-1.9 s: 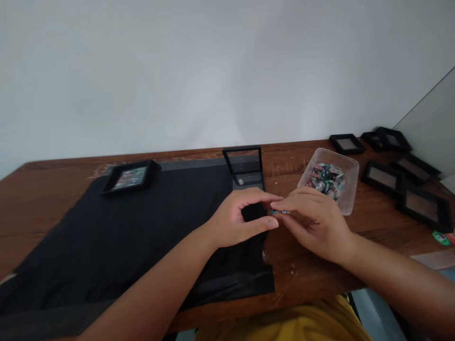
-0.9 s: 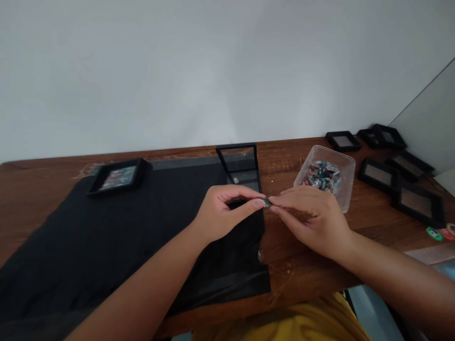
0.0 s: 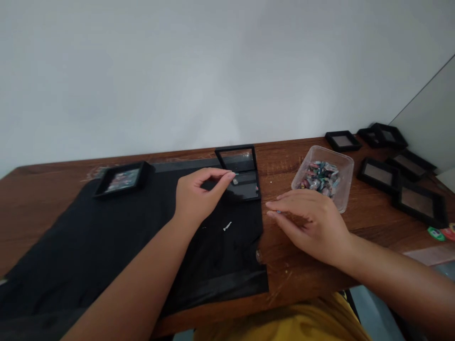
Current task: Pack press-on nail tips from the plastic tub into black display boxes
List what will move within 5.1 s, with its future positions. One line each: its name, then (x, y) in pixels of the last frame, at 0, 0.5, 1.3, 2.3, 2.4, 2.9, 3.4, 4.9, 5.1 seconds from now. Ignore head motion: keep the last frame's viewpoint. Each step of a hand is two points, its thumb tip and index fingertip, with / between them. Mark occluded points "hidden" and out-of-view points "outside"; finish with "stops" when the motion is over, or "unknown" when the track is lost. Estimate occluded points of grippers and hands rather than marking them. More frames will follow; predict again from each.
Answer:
grey patterned press-on nail tip: (257, 189) (257, 189) (257, 189) (257, 193) (256, 192) (256, 187) (249, 182) stops
left hand: (230, 172)/(231, 175) (241, 177)/(240, 179) (247, 187)/(248, 184) (257, 193)/(260, 190) (256, 192)/(258, 189) (253, 187)/(255, 185) (249, 181)/(244, 186) (243, 181)/(245, 181) (242, 181)/(247, 177)
right hand: (272, 211)/(266, 210) (270, 215)/(264, 213) (271, 216)/(262, 212) (270, 215)/(261, 215) (271, 216)/(261, 215) (271, 218)/(259, 219) (270, 220)/(259, 219) stops

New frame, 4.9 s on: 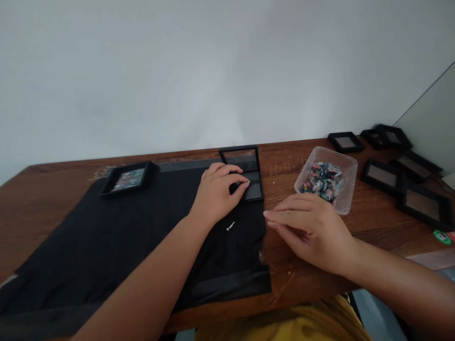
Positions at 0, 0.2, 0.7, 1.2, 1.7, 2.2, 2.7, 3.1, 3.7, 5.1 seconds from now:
right hand: (272, 221)/(261, 218) (272, 221)/(261, 219) (272, 221)/(260, 220) (272, 222)/(262, 221) (271, 223)/(261, 222) (270, 224)/(260, 225) (270, 224)/(260, 224) (270, 226)/(261, 224) (270, 228)/(261, 226) (270, 229)/(261, 228)

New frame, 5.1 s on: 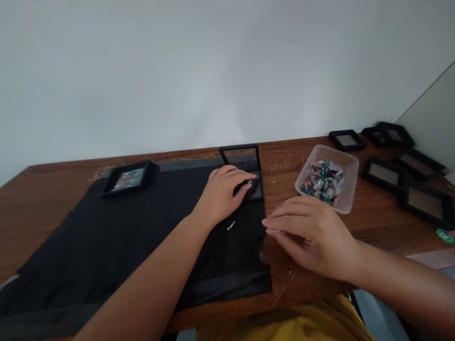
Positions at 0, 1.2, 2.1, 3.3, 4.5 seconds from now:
blue and pink press-on nail tip: hidden (281, 221) (282, 225) (273, 205) (278, 202)
left hand: (249, 182)/(255, 177) (279, 220)/(277, 220) (284, 223)/(279, 224) (273, 208)/(272, 212) (276, 215)/(271, 188)
right hand: (270, 228)/(261, 228) (275, 217)/(276, 227) (277, 214)/(290, 229) (275, 212)/(270, 198) (279, 211)/(275, 197)

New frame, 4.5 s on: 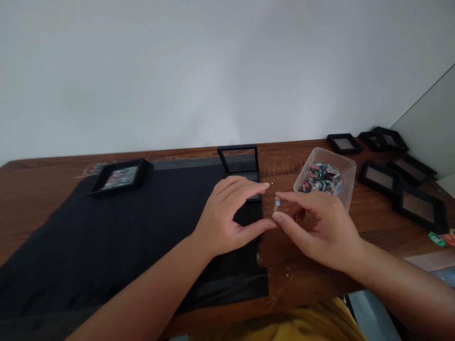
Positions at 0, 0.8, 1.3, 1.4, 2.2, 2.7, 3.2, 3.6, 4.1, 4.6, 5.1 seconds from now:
blue and pink press-on nail tip: (277, 204) (274, 210) (274, 205) (273, 205) (269, 205) (262, 197) (248, 178) (249, 181) (249, 182) (264, 198) (276, 211)
left hand: (274, 217)/(270, 189) (272, 213)/(276, 207) (276, 220)/(278, 215) (276, 220)/(278, 216) (272, 215)/(272, 194) (265, 203)/(263, 188) (252, 181)/(247, 174) (253, 183)/(250, 177) (252, 184)/(250, 177) (268, 204)/(266, 189) (281, 225)/(280, 206)
right hand: (277, 213)/(273, 199) (274, 220)/(265, 206) (277, 217)/(270, 199) (276, 217)/(269, 198) (272, 224)/(259, 197) (273, 226)/(267, 185) (273, 229)/(264, 201) (270, 231)/(263, 209) (270, 232)/(260, 214) (277, 214)/(272, 194) (268, 218)/(277, 228)

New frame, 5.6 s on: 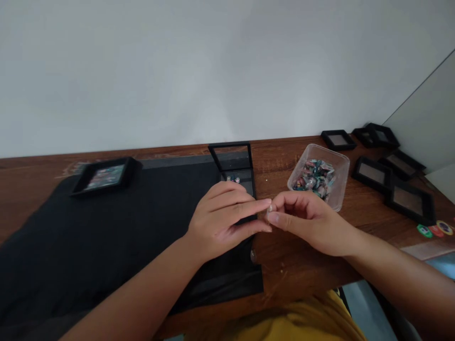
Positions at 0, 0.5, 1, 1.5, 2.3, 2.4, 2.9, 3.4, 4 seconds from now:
blue and pink press-on nail tip: (270, 208) (269, 209) (271, 208) (265, 209) (243, 180) stops
left hand: (272, 223)/(270, 204) (273, 226)/(270, 206) (273, 224)/(272, 201) (269, 218)/(269, 201) (247, 184)/(244, 176) (247, 184)/(243, 176) (244, 182)/(239, 171) (225, 169)/(225, 170) (236, 180)/(235, 179)
right hand: (262, 215)/(270, 226) (261, 217)/(271, 226) (262, 218)/(271, 226) (260, 220)/(263, 220) (257, 250)/(261, 250) (259, 252)/(263, 253) (301, 172)/(297, 169) (304, 185)/(302, 177) (305, 167)/(301, 157)

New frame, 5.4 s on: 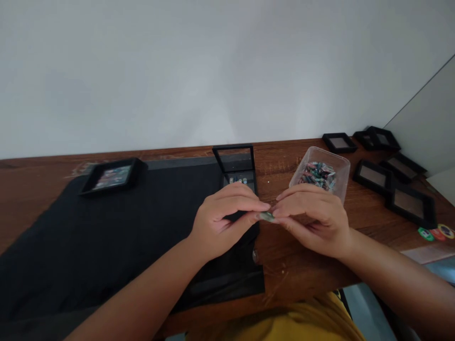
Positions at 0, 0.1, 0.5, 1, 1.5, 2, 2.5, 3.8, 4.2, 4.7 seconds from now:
green press-on nail tip: (267, 217) (267, 215) (269, 215) (319, 161) hidden hidden hidden hidden hidden hidden
left hand: (266, 211)/(273, 212) (266, 209)/(273, 212) (263, 208)/(272, 209) (259, 203)/(264, 197) (252, 200)/(254, 193) (250, 201)/(251, 193) (247, 200)/(245, 191) (244, 201)/(244, 193) (244, 204)/(244, 194) (241, 208)/(247, 197)
right hand: (277, 215)/(274, 223) (277, 214)/(273, 222) (276, 217)/(274, 221) (320, 162)/(317, 163) (318, 187)/(313, 182) (324, 184)/(316, 179) (330, 198)/(313, 187) (321, 188)/(317, 181) (317, 195)/(313, 192) (323, 196)/(309, 192)

